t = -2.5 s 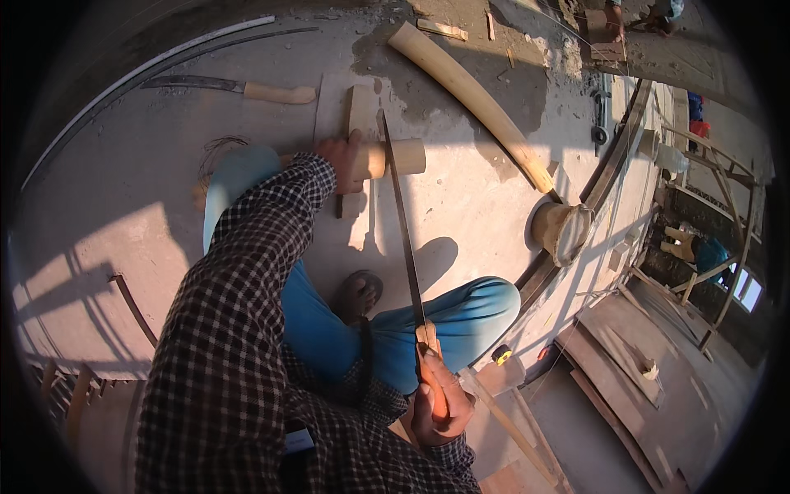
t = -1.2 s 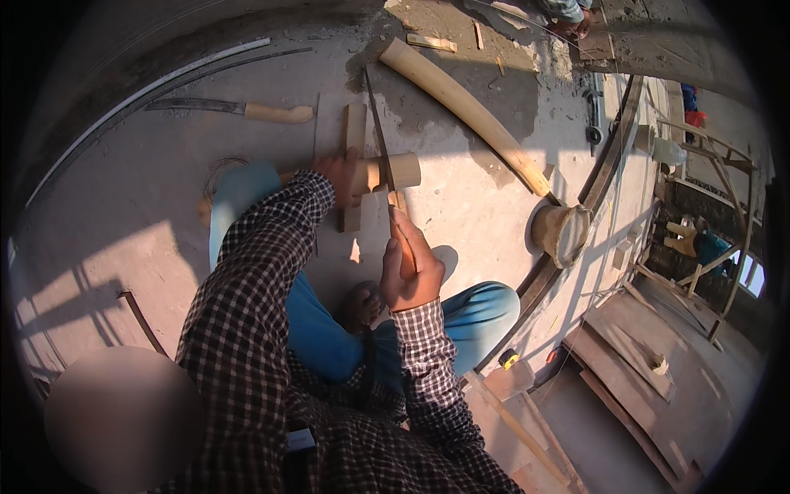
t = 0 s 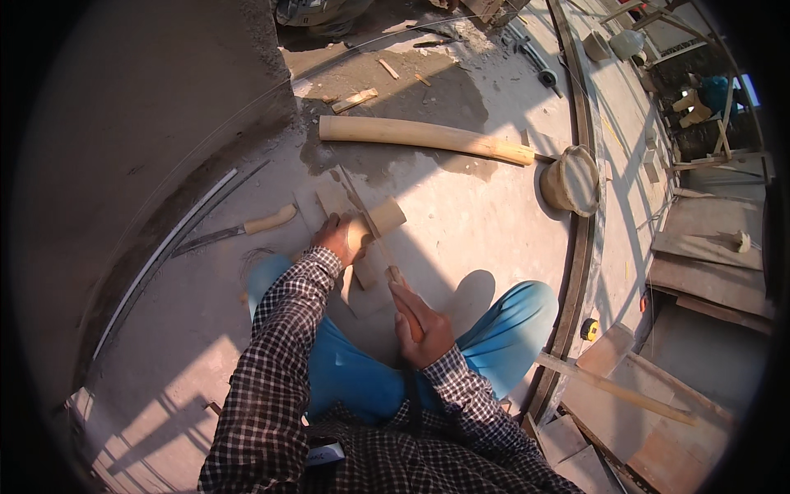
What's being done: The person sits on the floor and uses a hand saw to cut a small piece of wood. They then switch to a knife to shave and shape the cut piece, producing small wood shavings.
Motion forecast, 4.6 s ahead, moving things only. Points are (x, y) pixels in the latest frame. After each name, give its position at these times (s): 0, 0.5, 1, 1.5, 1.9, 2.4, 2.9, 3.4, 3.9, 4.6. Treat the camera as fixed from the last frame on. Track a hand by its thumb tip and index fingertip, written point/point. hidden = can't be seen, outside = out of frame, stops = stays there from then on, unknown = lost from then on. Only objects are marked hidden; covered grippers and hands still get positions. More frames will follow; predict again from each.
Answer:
hand saw with orange wooden handle: (380, 247) (391, 276) (413, 270) (412, 295) (405, 304) (408, 293) (468, 255) (433, 248) (392, 271) (395, 265)
straight bamboo tube: (357, 231) (341, 218) (319, 253) (337, 240) (343, 239) (349, 242) (335, 245) (308, 277) (308, 277) hidden
left hand: (363, 250)/(347, 217) (351, 238)/(326, 211) (221, 276)/(212, 260) (336, 265)/(321, 226) (354, 264)/(326, 232) (351, 259)/(332, 237) (362, 242)/(341, 222) (380, 288)/(403, 286) (359, 270)/(369, 271) (337, 241)/(355, 239)
right hand: (402, 316)/(398, 286) (418, 365)/(406, 330) (460, 336)/(454, 306) (458, 350)/(453, 321) (443, 373)/(447, 329) (459, 361)/(474, 315) (564, 332)/(540, 302) (530, 351)/(504, 335) (530, 373)/(488, 355) (490, 346)/(458, 320)

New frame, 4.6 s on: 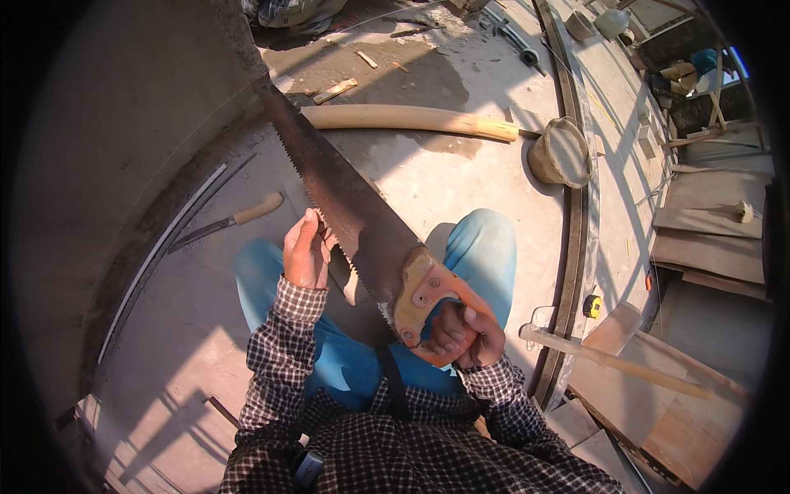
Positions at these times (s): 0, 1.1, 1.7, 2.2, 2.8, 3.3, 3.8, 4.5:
hand saw with orange wooden handle: (368, 228) (372, 229) (372, 240) (387, 254) (347, 203) (348, 202) (348, 207) (396, 250)
left hand: (312, 210)/(332, 209) (349, 226)/(326, 205) (353, 234)/(331, 208) stops
right hand: (471, 309)/(437, 285) (403, 304)/(411, 256) (414, 314)/(418, 273) (419, 311)/(420, 273) (378, 249)/(380, 226) (378, 250)/(371, 222) (378, 252)/(378, 228) (432, 306)/(434, 275)

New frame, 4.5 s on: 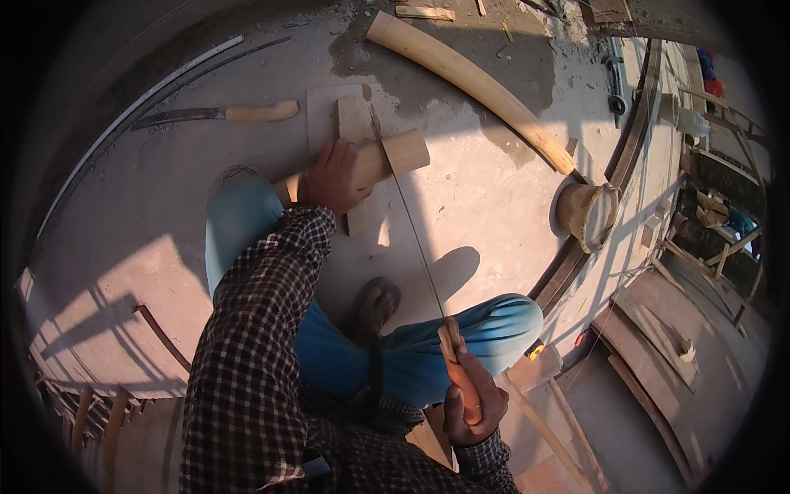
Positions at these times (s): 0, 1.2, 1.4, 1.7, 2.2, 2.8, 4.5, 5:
hand saw with orange wooden handle: (430, 278) (395, 199) (400, 191) (395, 186) (420, 254) (417, 249) (392, 197) (412, 253)
straight bamboo tube: (363, 165) (350, 163) (346, 167) (361, 173) (339, 170) (343, 170) (347, 175) (351, 178)
left hand: (364, 190)/(350, 153) (362, 176)/(348, 150) (340, 141)/(334, 131) (379, 105)/(383, 95) (389, 155)/(391, 142) (388, 156)/(390, 145) (392, 154)/(394, 145) (390, 149)/(386, 146)
right hand: (446, 366)/(459, 330) (410, 281)/(415, 223) (406, 266)/(422, 223) (402, 266)/(407, 225) (436, 363)/(446, 319) (433, 350)/(444, 309) (416, 298)/(416, 260) (440, 351)/(439, 321)

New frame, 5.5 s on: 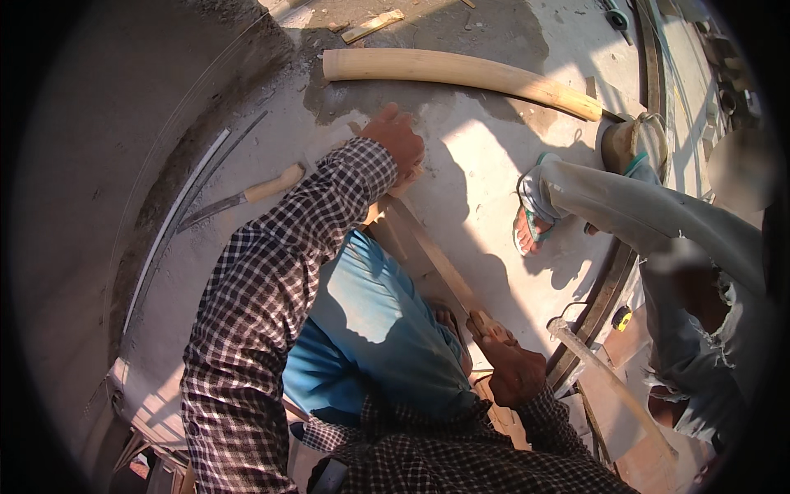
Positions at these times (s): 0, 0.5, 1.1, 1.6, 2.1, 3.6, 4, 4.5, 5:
hand saw with orange wooden handle: (444, 269) (411, 239) (462, 296) (456, 288) (464, 290) (462, 279) (414, 240) (428, 229) (397, 191)
straight bamboo tube: (370, 215) (390, 220) (384, 222) (378, 220) (378, 221) (380, 218) (373, 220) (388, 209) (364, 205)
left hand: (404, 175)/(398, 169) (421, 196)/(423, 183) (418, 198)/(419, 184) (415, 191)/(412, 178) (412, 182)/(408, 175) (411, 178)/(410, 166) (411, 174)/(407, 165) (424, 175)/(415, 168) (397, 164)/(392, 156)
right hand: (499, 366)/(489, 339) (463, 317)/(446, 281) (509, 400)/(508, 372) (498, 376)/(490, 346) (506, 383)/(496, 356) (514, 368)/(499, 344) (470, 310)/(449, 283) (475, 300)/(458, 274) (425, 260)/(407, 229)

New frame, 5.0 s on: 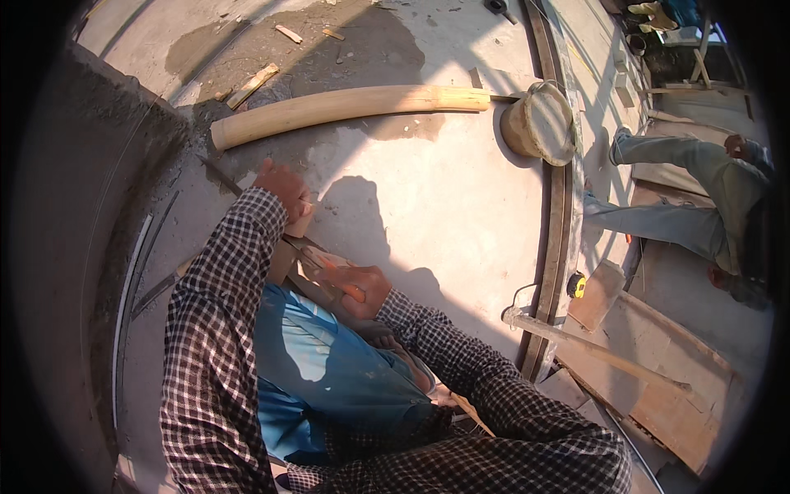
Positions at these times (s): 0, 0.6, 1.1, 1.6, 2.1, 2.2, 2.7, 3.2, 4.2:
hand saw with orange wooden handle: (293, 243) (346, 242) (369, 228) stops
long knife with pale wooden handle: (170, 279) (170, 279) (170, 279) (170, 279) (170, 279) (170, 279) (170, 279) (185, 287) (193, 246)
short bamboo ring: hidden (165, 243) (156, 294) (153, 349) (158, 405) (167, 389) (193, 374) (175, 392) (291, 322)
straight bamboo tube: (281, 261) (277, 251) (277, 251) (239, 304) (227, 325) (249, 318) (225, 362) (242, 386) (242, 386)
left hand: (303, 215)/(297, 209) (149, 256)/(158, 253) (151, 362)/(151, 358) (170, 430)/(169, 421) (160, 427)/(162, 415) (164, 408)/(170, 400) (186, 392)/(194, 381) (173, 406)/(163, 386) (298, 354)/(281, 301)
right hand: (346, 296)/(321, 273) (399, 295)/(379, 282) (304, 251)/(302, 209) (222, 229)/(228, 210) (231, 249)/(220, 209) (261, 224)/(266, 198) (241, 295)/(229, 264) (221, 267)/(207, 255) (189, 196)/(188, 189)

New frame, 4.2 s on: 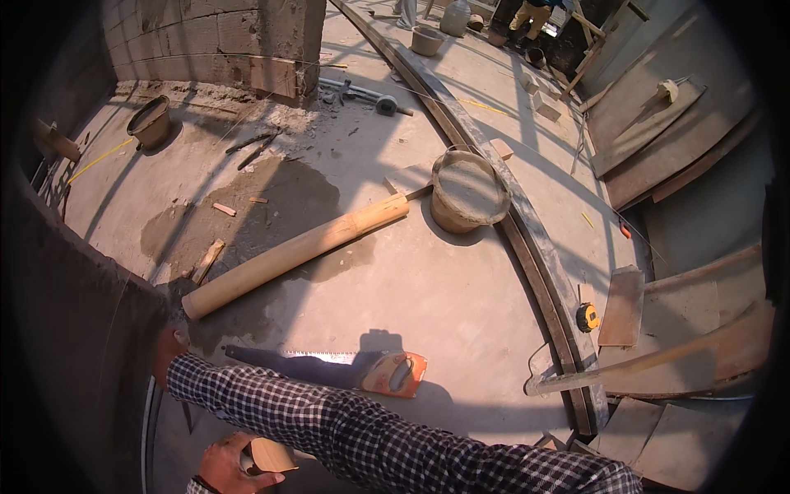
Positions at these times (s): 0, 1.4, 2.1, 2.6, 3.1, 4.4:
long knife with pale wooden handle: (183, 401) (154, 380) (229, 376) (234, 402) (222, 399) (231, 401)
short bamboo ring: (269, 456) (263, 380) (250, 387) (249, 384) (249, 382) (237, 384)
left hand: (279, 481)/(256, 438) (275, 400)/(242, 363) (264, 404)/(232, 376) (266, 403)/(230, 374) (267, 414)/(228, 391) (257, 416)/(219, 387)
right hand: (168, 359)/(168, 353) (267, 391)/(267, 374) (311, 406)/(311, 389) (309, 416)/(310, 403) (306, 417)/(305, 403) (303, 414)/(303, 397)

